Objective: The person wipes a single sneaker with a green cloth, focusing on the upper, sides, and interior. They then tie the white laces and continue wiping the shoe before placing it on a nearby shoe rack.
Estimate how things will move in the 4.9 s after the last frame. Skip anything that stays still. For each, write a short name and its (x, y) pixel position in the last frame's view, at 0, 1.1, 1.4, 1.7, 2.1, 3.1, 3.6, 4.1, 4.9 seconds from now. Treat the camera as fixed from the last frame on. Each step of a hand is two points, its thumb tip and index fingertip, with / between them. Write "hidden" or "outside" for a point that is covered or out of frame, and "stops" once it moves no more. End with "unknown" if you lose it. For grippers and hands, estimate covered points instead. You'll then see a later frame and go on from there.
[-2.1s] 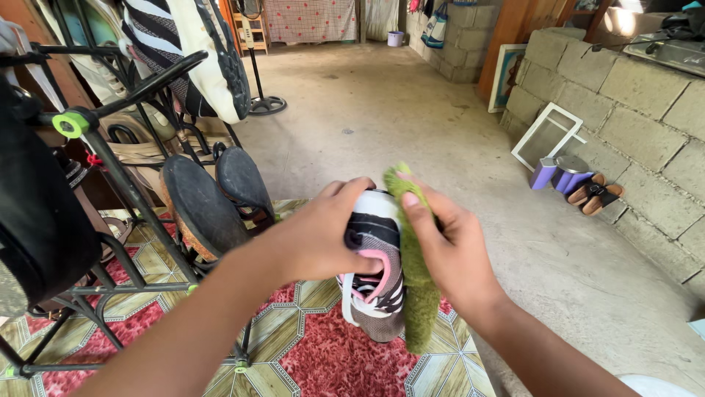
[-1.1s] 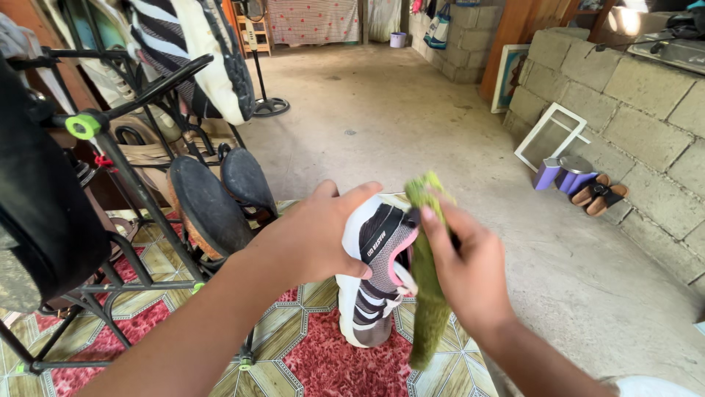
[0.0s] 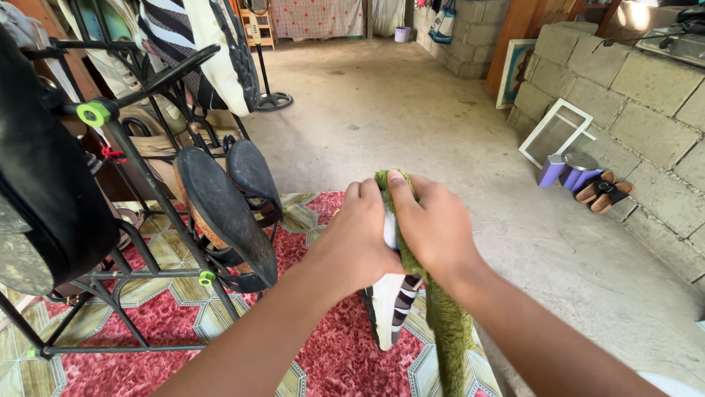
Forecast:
black, white and pink sneaker: (389, 276) (386, 277) (392, 276) (381, 274) (379, 277) (388, 275) (378, 257) (370, 244) (350, 267)
green cloth: (435, 276) (412, 227) (435, 276) (405, 238) (408, 220) (416, 246) (428, 260) (388, 251) (414, 284)
left hand: (405, 267)/(378, 194) (400, 245)/(381, 196) (413, 264)/(385, 192) (387, 263)/(375, 193) (393, 245)/(374, 192) (400, 262)/(388, 189) (394, 240)/(354, 169) (376, 189)/(358, 183) (333, 264)/(306, 247)
right hand: (398, 182)/(401, 206) (405, 200)/(407, 190) (409, 182)/(412, 206) (397, 206)/(396, 203) (390, 213)/(396, 199) (390, 188)/(391, 205) (450, 212)/(432, 222) (388, 230)/(401, 196) (419, 248)/(427, 219)

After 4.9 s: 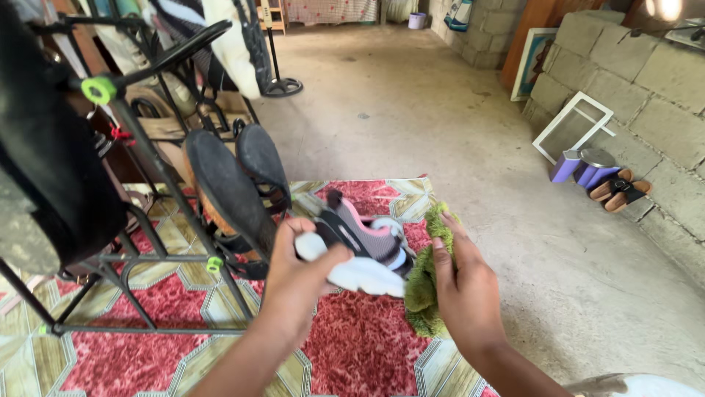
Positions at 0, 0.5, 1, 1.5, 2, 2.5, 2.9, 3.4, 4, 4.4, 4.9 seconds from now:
black, white and pink sneaker: (361, 254) (352, 315) (342, 334) (361, 328) (361, 326) (360, 328) (358, 329) (359, 327) (362, 327) (365, 326) (366, 319)
green cloth: (427, 273) (412, 305) (417, 310) (417, 304) (414, 304) (425, 316) (419, 317) (427, 315) (428, 313) (425, 313) (425, 308)
left hand: (345, 251)/(316, 232) (328, 335)/(307, 284) (309, 381)/(302, 321) (344, 313)/(333, 307) (345, 310)/(349, 314) (332, 309)/(337, 307) (342, 313)/(345, 309) (326, 319)/(338, 307) (359, 307)/(370, 305) (375, 302)/(380, 298) (377, 286)/(378, 278)
right hand: (434, 237)/(443, 207) (421, 284)/(428, 263) (391, 317)/(395, 291) (428, 280)/(428, 297) (399, 297)/(402, 281) (418, 304)/(431, 277) (415, 306)/(425, 278) (421, 313)/(423, 279) (420, 310)/(421, 278) stops

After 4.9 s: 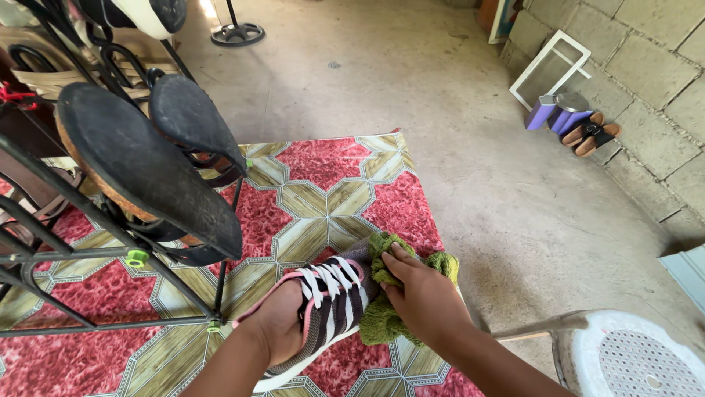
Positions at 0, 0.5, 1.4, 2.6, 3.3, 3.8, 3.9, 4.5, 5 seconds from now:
black, white and pink sneaker: (328, 307) (337, 272) (375, 238) (398, 218) (371, 222) (402, 237) (405, 234) (415, 248) (360, 224)
green cloth: (394, 287) (397, 229) (447, 186) (404, 174) (401, 178) (494, 188) (486, 161) (516, 226) (428, 246)
left hand: (337, 272)/(338, 263) (348, 238)/(368, 235) (372, 194)/(408, 193) (395, 168)/(418, 166) (365, 144)/(368, 134) (409, 199)/(423, 192) (410, 200)/(429, 194) (433, 254)/(449, 260) (417, 260)/(420, 254)
right hand: (386, 286)/(385, 253) (417, 203)/(414, 173) (345, 198)/(366, 164) (376, 170)/(397, 141) (363, 182)/(377, 130) (486, 67)/(487, 70) (455, 91)/(452, 74) (476, 121)/(501, 162) (363, 199)/(350, 179)

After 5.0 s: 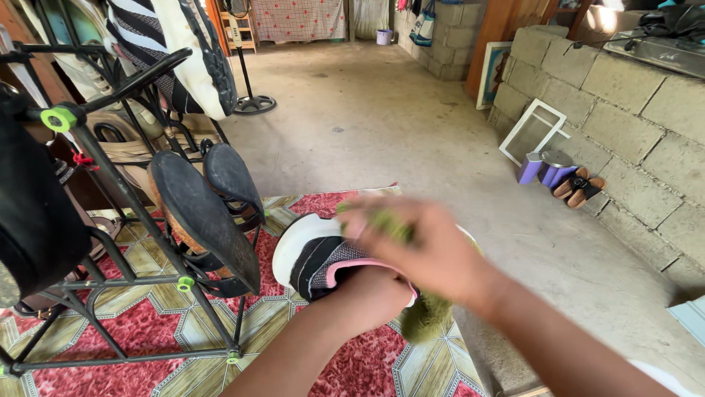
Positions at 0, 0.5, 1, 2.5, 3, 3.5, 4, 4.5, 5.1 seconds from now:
black, white and pink sneaker: (363, 259) (366, 263) (352, 259) (359, 277) (375, 271) (368, 260) (372, 250) (365, 243) (367, 254)
green cloth: (413, 265) (465, 282) (449, 270) (430, 264) (442, 269) (415, 299) (380, 223) (397, 261) (399, 272)
left hand: (412, 288)/(416, 285) (406, 290)/(404, 278) (400, 281)/(396, 270) (388, 273)/(389, 265) (381, 268)/(393, 257) (362, 225)/(371, 215) (357, 191)/(376, 181) (340, 203)/(353, 187) (340, 217)/(358, 197)
right hand: (364, 230)/(355, 218) (424, 228)/(425, 212) (410, 199)/(415, 186) (404, 204)/(412, 208) (450, 180)/(460, 196) (421, 228)/(430, 246) (364, 205)/(362, 175) (384, 256)/(382, 225) (374, 218)/(373, 196)

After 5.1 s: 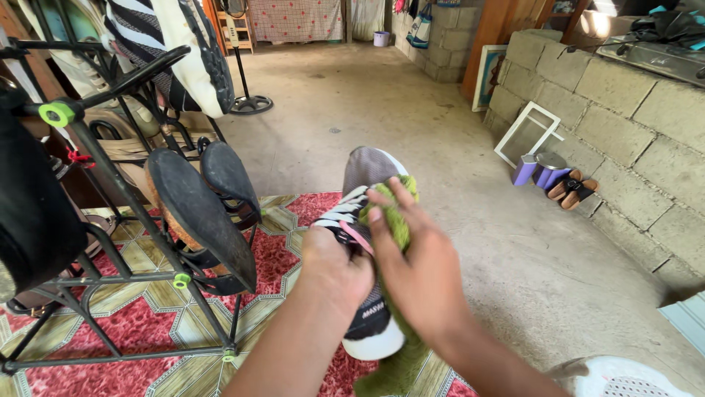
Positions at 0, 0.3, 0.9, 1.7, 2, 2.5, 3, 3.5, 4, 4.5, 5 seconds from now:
black, white and pink sneaker: (367, 248) (400, 256) (387, 260) (377, 223) (395, 223) (388, 229) (384, 244) (388, 232) (401, 244) (373, 224) (382, 232)
green cloth: (399, 265) (452, 256) (419, 222) (406, 351) (429, 338) (431, 342) (417, 261) (414, 224) (456, 279) (409, 223) (443, 275)
left hand: (340, 211)/(358, 191) (382, 214)/(390, 203) (363, 212)/(377, 196) (361, 192)/(370, 176) (379, 208)/(390, 193) (413, 241)/(403, 224) (416, 277)/(409, 232) (398, 196)/(419, 206) (385, 161)/(415, 199) (338, 148)/(402, 176) (385, 187)/(403, 198)
right hand: (375, 211)/(374, 189) (420, 145)/(428, 166) (392, 193)/(406, 175) (429, 225)/(386, 260) (438, 216)/(404, 245) (428, 224)/(399, 257) (385, 184)/(379, 206) (393, 225)/(403, 203) (393, 188)/(407, 209) (397, 274)/(397, 230) (397, 194)/(413, 199)

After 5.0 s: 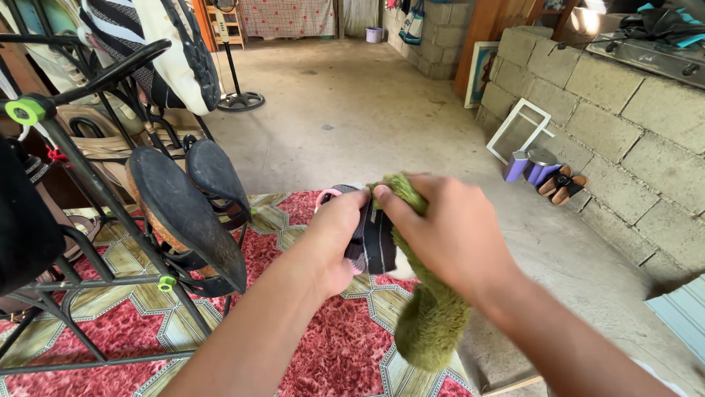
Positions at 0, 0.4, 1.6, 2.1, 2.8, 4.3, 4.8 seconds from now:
black, white and pink sneaker: (369, 234) (373, 242) (388, 260) (382, 273) (360, 281) (360, 261) (367, 250)
green cloth: (430, 276) (440, 284) (432, 271) (404, 207) (383, 238) (367, 212) (366, 192)
left hand: (371, 188)/(389, 198) (372, 199)/(388, 206) (382, 204)/(399, 213) (372, 206)/(384, 201) (351, 196)/(359, 201) (325, 177)/(360, 185) (329, 162)/(357, 176)
right hand: (383, 196)/(399, 200) (374, 187)/(395, 202) (382, 187)/(416, 223) (376, 205)/(395, 189) (356, 209)/(364, 203) (344, 230)/(341, 195) (357, 202)/(362, 182)

